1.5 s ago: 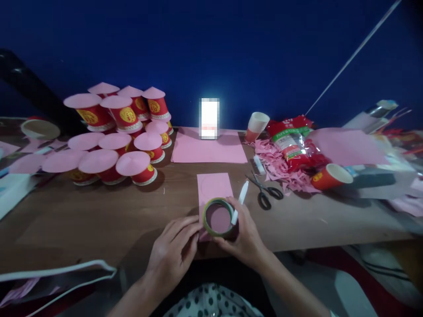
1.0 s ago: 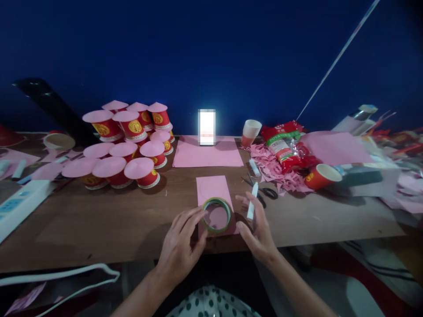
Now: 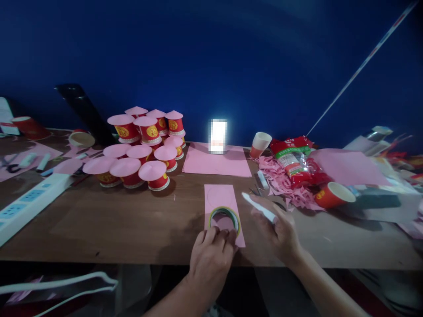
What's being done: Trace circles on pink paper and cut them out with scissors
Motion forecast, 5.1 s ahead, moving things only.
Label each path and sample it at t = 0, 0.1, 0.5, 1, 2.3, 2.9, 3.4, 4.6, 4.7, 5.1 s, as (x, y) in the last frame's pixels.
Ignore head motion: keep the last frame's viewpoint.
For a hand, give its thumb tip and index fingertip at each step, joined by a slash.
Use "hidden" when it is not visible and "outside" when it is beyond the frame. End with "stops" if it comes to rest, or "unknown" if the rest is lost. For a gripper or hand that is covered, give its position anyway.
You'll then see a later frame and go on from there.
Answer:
white marker pen: (259, 208) (259, 206) (244, 209) (236, 210) hidden hidden (248, 208) (236, 212) (223, 209) (210, 211)
left hand: (232, 244)/(234, 231) (219, 244)/(222, 230) (203, 259)/(211, 251) (203, 255)/(211, 247) unknown
right hand: (258, 213)/(251, 198) (255, 214)/(249, 199) (230, 236)/(237, 205) (225, 240)/(229, 206) unknown

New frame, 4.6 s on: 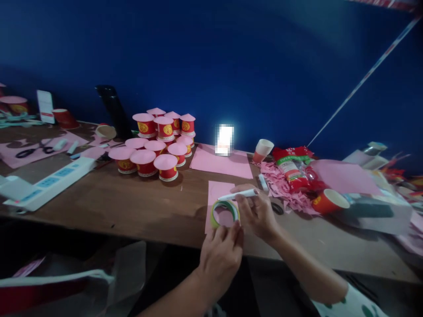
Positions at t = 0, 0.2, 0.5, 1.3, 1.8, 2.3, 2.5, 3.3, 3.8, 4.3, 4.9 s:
yellow-green tape roll: (225, 214) (224, 215) (222, 216) hidden hidden hidden hidden (215, 221) (222, 217) stops
white marker pen: (238, 195) (227, 190) (216, 193) (198, 216) (196, 220) (195, 216) (195, 213) (197, 201) (206, 194) (217, 188) (234, 190)
left hand: (237, 241)/(243, 229) (248, 246)/(249, 229) (247, 246)/(245, 224) (245, 247)/(243, 232) (243, 246)/(243, 230) (243, 245)/(243, 229) (243, 244)/(243, 229) (243, 243)/(245, 224) (246, 244)/(246, 222) (247, 243)/(246, 223) (251, 258)/(248, 223)
right hand: (239, 196)/(234, 193) (229, 191)/(222, 188) (217, 191)/(215, 193) (198, 225)/(203, 221) (198, 229)/(201, 223) (196, 226)/(201, 220) (195, 223)/(200, 217) (195, 206)/(199, 203) (203, 194)/(208, 196) (215, 188)/(218, 193) (234, 188)/(233, 196)

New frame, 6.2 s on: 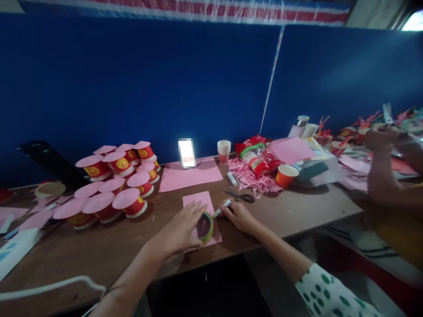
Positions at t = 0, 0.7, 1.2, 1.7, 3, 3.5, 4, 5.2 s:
yellow-green tape roll: (204, 227) (206, 227) (206, 227) (207, 226) (207, 227) (206, 226) (206, 226) (211, 207)
white marker pen: (223, 209) (226, 234) (222, 253) (218, 259) (201, 268) (200, 266) (213, 263) (268, 239)
left hand: (200, 243)/(207, 207) (200, 246)/(212, 217) (203, 246)/(212, 216) (204, 247)/(211, 218) (202, 248)/(211, 219) (202, 248)/(210, 219) (201, 247)/(210, 218) (192, 203)/(213, 204)
right hand: (222, 206)/(221, 214) (224, 235)/(221, 233) (221, 253)/(218, 251) (217, 260)/(215, 258) (200, 271)/(195, 266) (200, 270)/(193, 264) (213, 264)/(208, 262) (258, 254)/(260, 232)

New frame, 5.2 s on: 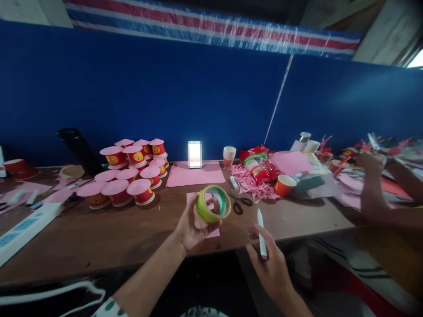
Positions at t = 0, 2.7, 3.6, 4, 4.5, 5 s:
yellow-green tape roll: (213, 203) (249, 187) stops
white marker pen: (262, 233) (246, 186) (237, 213) (239, 214) (224, 209) (235, 203)
pink paper strip with traced circles: (202, 216) (202, 216) (199, 215) (190, 221) (190, 223) (181, 222)
left hand: (199, 194)/(216, 198) (199, 257)/(200, 240) (196, 261)/(199, 239) (170, 250)/(169, 233) (171, 250)/(168, 234) (161, 243)/(161, 228)
right hand: (252, 246)/(255, 227) (246, 201)/(241, 189) (239, 228)/(231, 216) (239, 225)/(232, 215) (230, 224)/(221, 216) (240, 217)/(231, 209)

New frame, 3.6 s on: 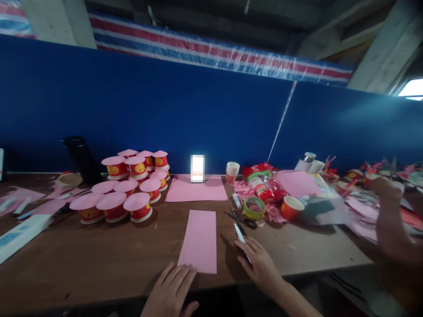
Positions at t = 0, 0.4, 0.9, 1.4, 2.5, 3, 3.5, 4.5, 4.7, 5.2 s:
yellow-green tape roll: (254, 209) (254, 209) (254, 209) (254, 209) (254, 209) (254, 209) (254, 209) (261, 187) (258, 188) (245, 194)
white marker pen: (241, 239) (244, 240) (227, 233) (240, 227) (202, 272) (190, 273) (205, 260) (233, 223) stops
pink paper strip with traced circles: (200, 240) (189, 245) (187, 247) (178, 244) stops
black-handled scissors: (241, 222) (241, 222) (241, 222) (242, 232) (228, 219) stops
left hand: (193, 300)/(198, 270) (164, 282)/(165, 259) (165, 282)/(163, 259) (154, 271)/(155, 252) (206, 288)/(212, 271) (193, 275)/(196, 274) (209, 263)/(210, 261) (234, 229)/(234, 233) stops
right hand: (243, 257)/(234, 242) (243, 254)/(236, 241) (233, 252)/(223, 242) (245, 243)/(235, 233) (211, 293)/(214, 258) (230, 257)/(224, 239) (245, 226)/(239, 215) (267, 198)/(267, 195) (265, 199)/(263, 194) (248, 203)/(245, 198)

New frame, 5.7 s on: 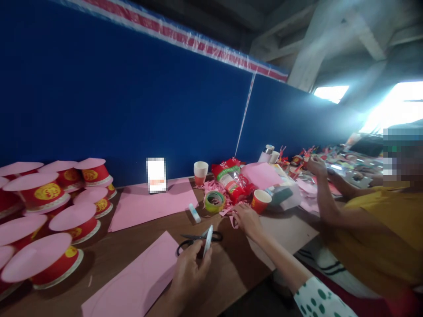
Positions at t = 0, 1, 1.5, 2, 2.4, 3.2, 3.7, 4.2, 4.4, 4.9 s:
white marker pen: (208, 241) (204, 239) (199, 234) (193, 231) (195, 230) (193, 230) (191, 237) (189, 238) (190, 237) (212, 196)
small white glue stick: (194, 213) (74, 271) stops
left hand: (210, 250)/(210, 254) (206, 249)/(204, 256) (200, 243)/(202, 248) (192, 236)/(198, 246) (193, 237)/(196, 253) (192, 234)/(196, 250) (189, 232)/(196, 244) (187, 231)/(196, 233) (189, 231)/(197, 234) (189, 230)/(206, 230)
right hand: (234, 212)/(233, 212) (235, 219)/(232, 215) (214, 203)/(215, 201) (202, 208)/(201, 203) (201, 209)/(200, 203) (197, 214)/(194, 206) (197, 214)/(194, 209) (195, 217)/(193, 212) (195, 217)/(193, 212) (220, 193)/(223, 194)

